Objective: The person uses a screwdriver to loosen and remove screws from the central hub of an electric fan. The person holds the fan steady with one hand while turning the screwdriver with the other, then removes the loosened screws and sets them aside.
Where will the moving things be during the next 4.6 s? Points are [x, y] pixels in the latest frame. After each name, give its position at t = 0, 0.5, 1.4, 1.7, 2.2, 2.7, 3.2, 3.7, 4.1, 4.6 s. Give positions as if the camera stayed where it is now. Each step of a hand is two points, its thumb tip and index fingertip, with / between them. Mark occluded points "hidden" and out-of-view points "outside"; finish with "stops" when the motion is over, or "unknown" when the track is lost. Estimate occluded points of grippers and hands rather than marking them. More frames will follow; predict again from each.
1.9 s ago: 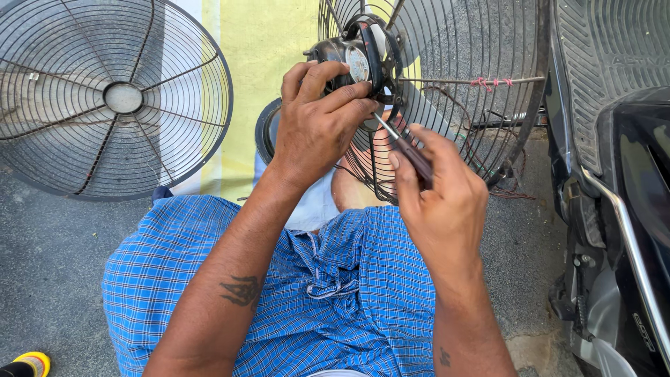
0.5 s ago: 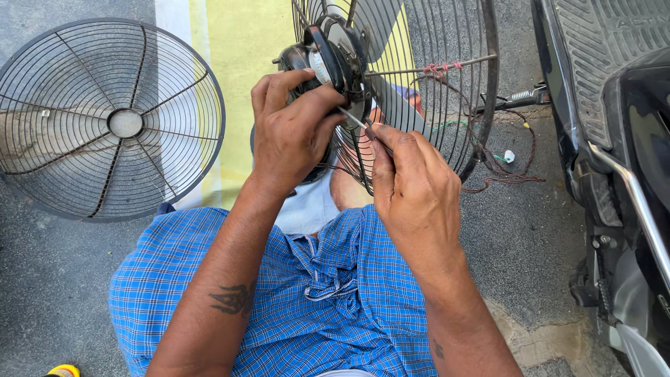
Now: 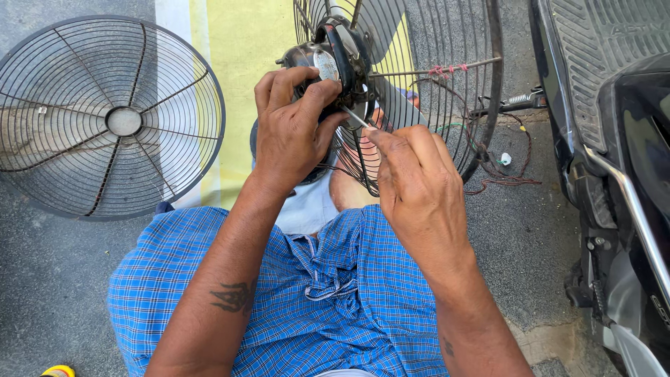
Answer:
left hand: [346, 114]/[335, 85] [342, 110]/[344, 101] [345, 115]/[339, 98] [346, 118]/[338, 97] [341, 116]/[333, 98] [339, 115]/[333, 95] [338, 111]/[334, 91] stops
right hand: [382, 155]/[371, 129] [390, 144]/[405, 113] [386, 152]/[383, 131] [383, 163]/[369, 133] [375, 147]/[377, 131] [372, 155]/[365, 135] [381, 146]/[388, 136] [379, 144]/[387, 134] stops

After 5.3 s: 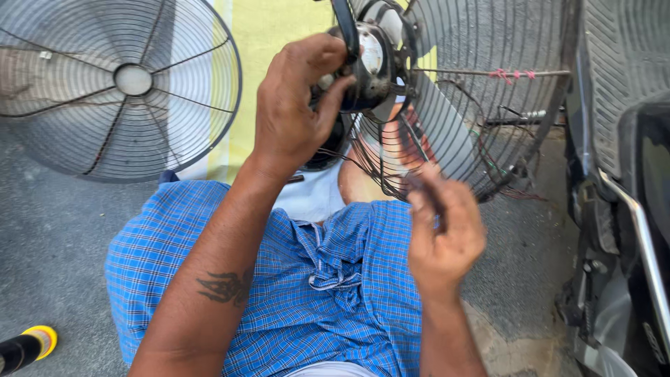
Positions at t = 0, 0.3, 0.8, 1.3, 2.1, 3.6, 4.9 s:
large brown-handled screwdriver: [425, 173] [349, 200] [445, 291] hidden hidden [338, 218] [287, 162]
black curved fan handle: [345, 23] [286, 23] [282, 23] [290, 25] [271, 70] [268, 102] [267, 104]
left hand: [344, 80]/[332, 47] [290, 52]/[266, 22] [285, 65]/[272, 40] [281, 71]/[279, 43] [276, 102]/[276, 87] [258, 111]/[261, 114] [373, 277]/[371, 274]
right hand: [418, 192]/[430, 178] [364, 211]/[347, 201] [424, 281]/[429, 269] [424, 156]/[434, 149] [416, 149]/[424, 147] [322, 219]/[327, 210] [269, 166]/[276, 151]

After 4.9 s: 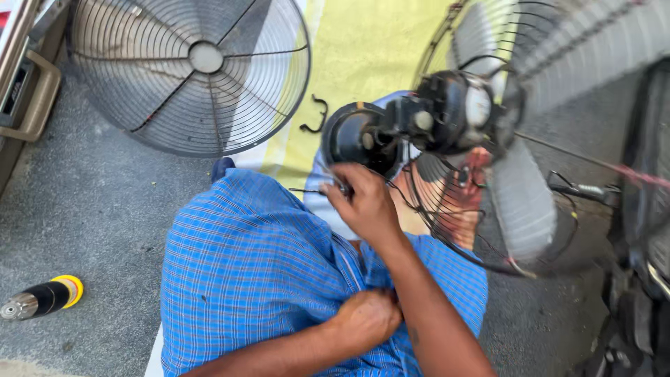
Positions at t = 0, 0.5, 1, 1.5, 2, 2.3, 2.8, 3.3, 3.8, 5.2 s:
black metal table fan: [505, 117] [505, 117] [505, 117] [478, 115] [478, 123] [475, 123] [461, 137] [464, 137] [437, 122] [445, 117]
large brown-handled screwdriver: [342, 186] [464, 296] [430, 296] [377, 223] [381, 227] [379, 227] [368, 225] [355, 234] [349, 240] hidden
left hand: [389, 317]/[386, 314] [403, 310]/[402, 304] [376, 263]/[379, 257] [378, 151]/[367, 127] [399, 135]/[390, 124] [394, 134]/[389, 127] [376, 146]/[375, 137] [388, 138]/[389, 125] [388, 135]/[392, 126] [334, 201]/[354, 191]
right hand: [324, 186]/[333, 172] [456, 290]/[462, 275] [420, 290]/[423, 286] [367, 218]/[381, 232] [367, 221]/[381, 235] [366, 221]/[379, 235] [353, 225]/[360, 232] [341, 242]/[348, 238] [340, 249]/[354, 247] [382, 225]/[379, 217]

